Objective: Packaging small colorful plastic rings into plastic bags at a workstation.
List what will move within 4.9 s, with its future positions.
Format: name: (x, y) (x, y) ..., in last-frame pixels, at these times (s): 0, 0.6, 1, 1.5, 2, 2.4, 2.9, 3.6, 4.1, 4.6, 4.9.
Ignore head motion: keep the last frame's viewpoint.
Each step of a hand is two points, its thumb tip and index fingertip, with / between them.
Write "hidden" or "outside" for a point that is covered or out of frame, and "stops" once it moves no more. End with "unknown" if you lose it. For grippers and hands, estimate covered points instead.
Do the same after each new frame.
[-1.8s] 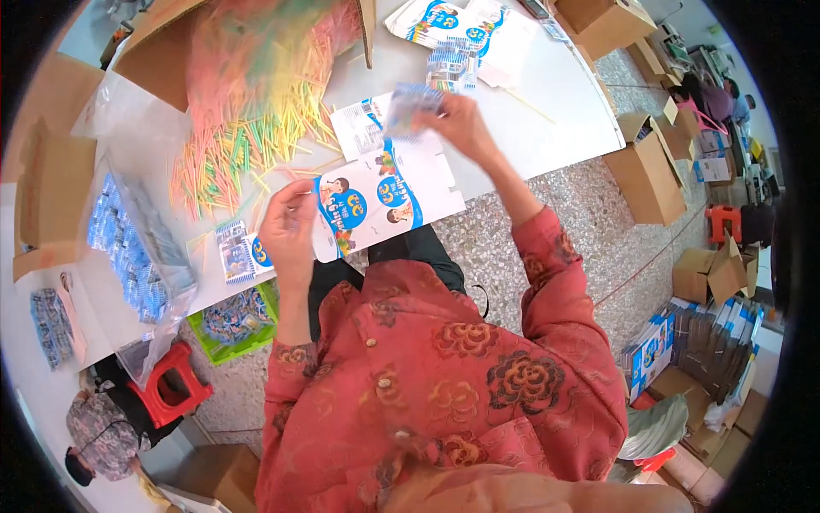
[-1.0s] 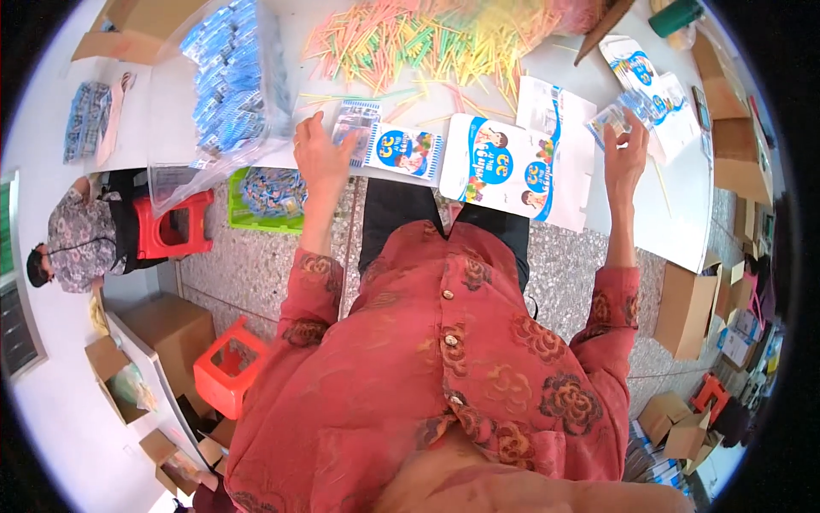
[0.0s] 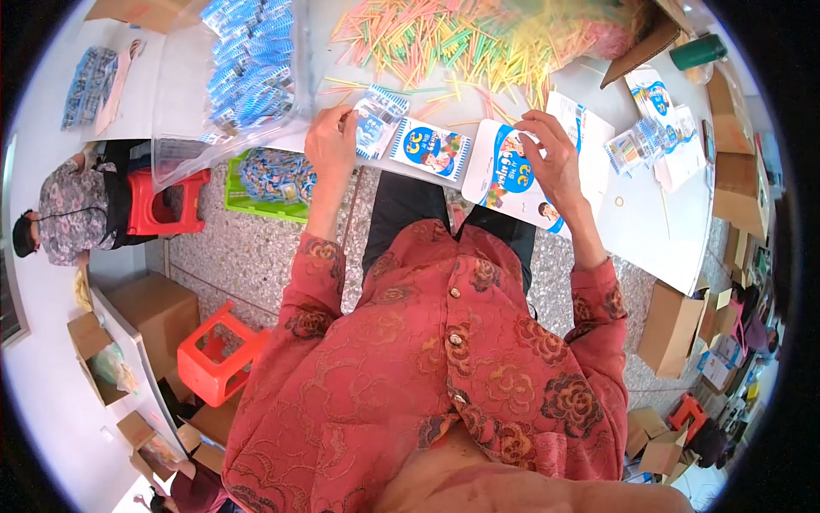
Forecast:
small clear bag with blue striped edges: (375, 124) (378, 124) (375, 124) (426, 142) (451, 146) (451, 133) (463, 151) (469, 151) (460, 155) (404, 143) (395, 140)
left hand: (352, 115)/(347, 113) (361, 118)/(352, 120) (352, 114)/(348, 110) (395, 129)/(398, 129) (431, 155)/(425, 141) (439, 157)/(438, 158) (444, 163)/(435, 166) (454, 165)/(444, 164) (450, 172)/(448, 161) (399, 158)/(388, 164) (394, 156)/(387, 161)
right hand: (526, 137)/(520, 127) (519, 146)/(513, 136) (509, 146)/(503, 137) (437, 129)/(440, 114) (453, 135)/(448, 124) (465, 142)/(463, 107) (474, 158)/(478, 138) (483, 155)/(482, 139) (465, 169)/(467, 155) (438, 79)/(421, 69) (424, 74)/(415, 68)

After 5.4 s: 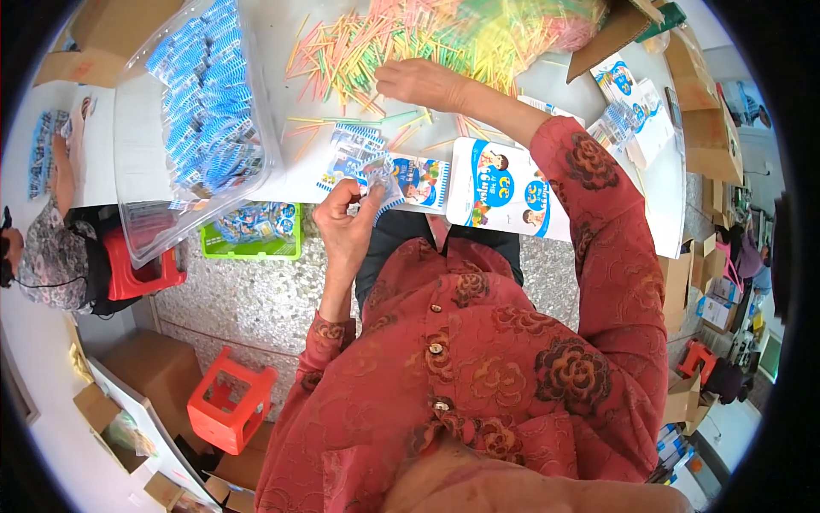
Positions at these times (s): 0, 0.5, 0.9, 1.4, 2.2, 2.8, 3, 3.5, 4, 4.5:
small clear bag with blue striped edges: (381, 181) (394, 178) (400, 178) (406, 178) (420, 177) (411, 161) (413, 154) (419, 150) (431, 155) (411, 178)
bunch of colorful plastic sticks: (382, 85) (441, 97) (441, 103) (454, 151) (432, 156) (412, 169) (410, 172) (418, 163) (429, 167) (409, 188)
left hand: (377, 190)/(364, 202) (393, 189)/(381, 197) (398, 188)/(385, 197) (405, 189)/(398, 193) (419, 183)/(412, 175) (416, 171)/(420, 157) (389, 155)/(410, 154) (394, 162)/(409, 159) (428, 176)/(426, 164) (413, 197)/(410, 179)
right hand: (395, 90)/(389, 86) (436, 100)/(437, 95) (438, 109)/(436, 103) (446, 149)/(443, 140) (432, 163)/(423, 151) (433, 141)/(409, 120) (435, 136)/(420, 115) (448, 141)/(449, 132) (447, 159)/(448, 156) (463, 135)/(453, 119)

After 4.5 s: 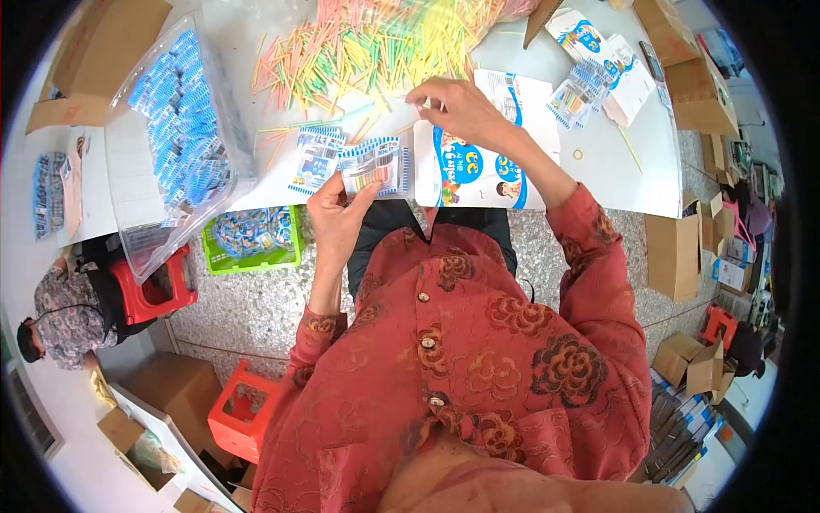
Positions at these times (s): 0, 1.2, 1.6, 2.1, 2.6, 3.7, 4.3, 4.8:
small clear bag with blue striped edges: (370, 167) (372, 167) (376, 174) (380, 167) (380, 163) (506, 99) (566, 94) (564, 97)
bunch of colorful plastic sticks: (370, 177) (374, 175) (376, 179) (381, 176) (380, 174) (496, 107) (562, 100) (562, 100)
single thin plastic stick: (419, 105) (378, 124) (372, 143) (374, 135) (383, 139) hidden hidden hidden
left hand: (375, 184)/(370, 169) (373, 179)/(366, 173) (382, 181)/(375, 177) (382, 181)/(371, 182) (383, 181)/(373, 178) (369, 167)/(363, 151) (311, 162)/(287, 154) (293, 152)/(286, 158)
right hand: (419, 118)/(406, 104) (389, 122)/(374, 101) (384, 142)/(372, 128) (388, 126)/(379, 114) (394, 124)/(388, 116) (499, 110)/(499, 95) (579, 86)/(595, 71) (477, 101)/(473, 82)

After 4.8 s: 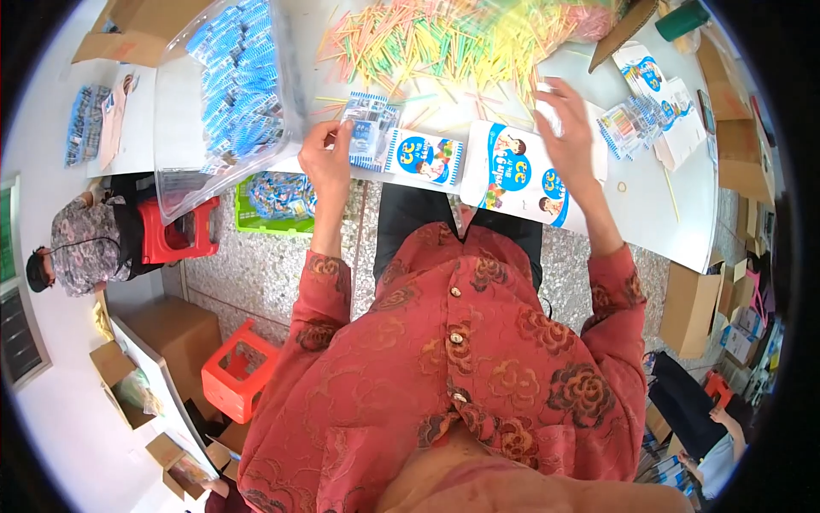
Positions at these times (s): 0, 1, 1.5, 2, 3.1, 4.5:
small clear bag with blue striped edges: (366, 127) (365, 123) (376, 127) (412, 144) (453, 178) (453, 175)
left hand: (348, 126)/(339, 130) (337, 119)/(336, 124) (356, 131)/(358, 131) (400, 160)/(393, 159) (446, 192)/(431, 196) (445, 188)/(438, 186)
right hand: (537, 113)/(536, 94) (390, 122)/(382, 101) (382, 107)/(392, 107) (418, 142)/(414, 120) (467, 184)/(460, 156) (473, 180)/(481, 151)

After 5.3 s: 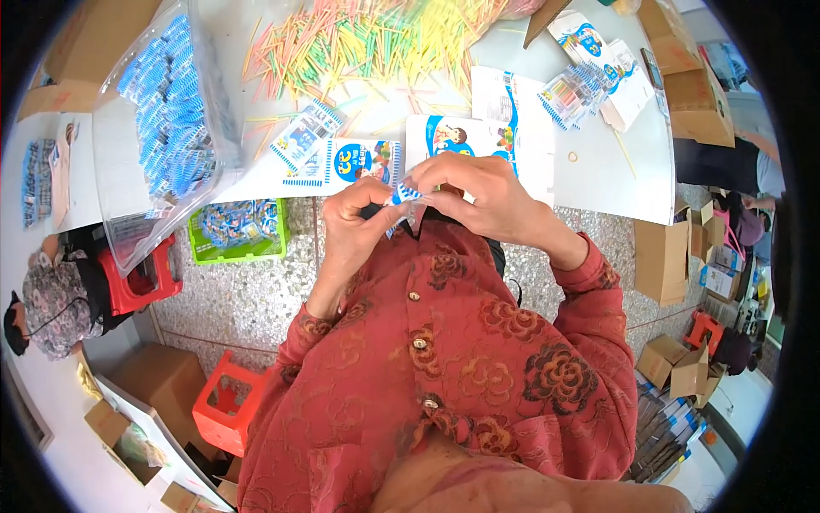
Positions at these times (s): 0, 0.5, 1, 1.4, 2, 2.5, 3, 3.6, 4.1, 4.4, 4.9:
small clear bag with blue striped edges: (406, 196) (393, 182) (341, 163) (340, 164) (339, 170) (340, 168) (351, 166) (384, 147) (399, 127) (403, 119) (407, 125)
bunch of colorful plastic sticks: hidden hidden hidden hidden hidden (361, 36) (409, 81) (440, 60) (435, 105) (442, 76) (447, 94)
left hand: (401, 205)/(394, 203) (391, 189)/(382, 185) (340, 178)/(334, 181) (341, 182)/(334, 186) (342, 183)/(335, 189) (342, 185)/(332, 193) (355, 179)/(346, 183) (380, 159)/(370, 160) (397, 140)/(393, 142) (402, 129)/(398, 131) (409, 130)/(406, 135)
right hand: (426, 196)/(424, 185) (403, 182)/(401, 172) (354, 51)/(361, 41) (356, 40)/(357, 40) (340, 49)/(340, 47) (361, 42)/(364, 37) (399, 87)/(406, 70) (410, 77)/(410, 65) (412, 113)/(404, 101) (416, 99)/(415, 89) (419, 107)/(414, 94)

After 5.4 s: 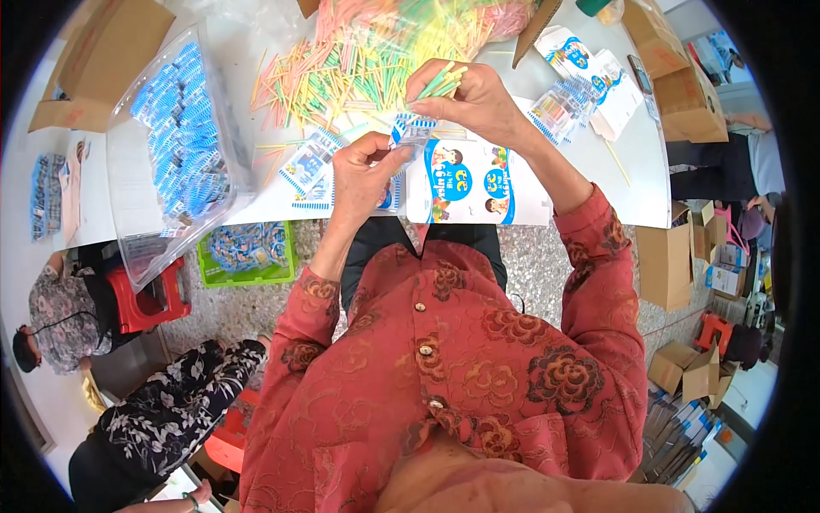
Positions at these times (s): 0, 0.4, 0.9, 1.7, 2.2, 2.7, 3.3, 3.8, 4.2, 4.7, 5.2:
small clear bag with blue striped edges: (411, 135) (410, 139) (408, 143) (406, 148) (416, 145) (415, 109) (409, 100) (375, 95) (350, 116) (365, 107) hidden
bunch of colorful plastic sticks: (441, 83) (444, 78) (441, 87) (447, 87) (442, 95) (420, 91) (408, 105) (375, 103) (347, 117) hidden hidden
left hand: (405, 149)/(401, 151) (404, 154)/(401, 154) (402, 156)/(397, 154) (398, 159)/(385, 158) (403, 160)/(393, 157) (409, 128)/(405, 125) (401, 110)/(403, 99) (359, 100)/(370, 104) (332, 113)/(340, 107) (351, 119)/(363, 120) (294, 148)/(301, 153)
right hand: (413, 107)/(410, 99) (426, 99)/(420, 91) (424, 95)/(417, 94) (431, 97)/(422, 93) (422, 120)/(417, 111) (409, 81)/(411, 70) (416, 61)/(384, 60) (415, 76)/(409, 63) (386, 134)/(384, 124) (383, 122)/(383, 113) (442, 97)/(446, 95)

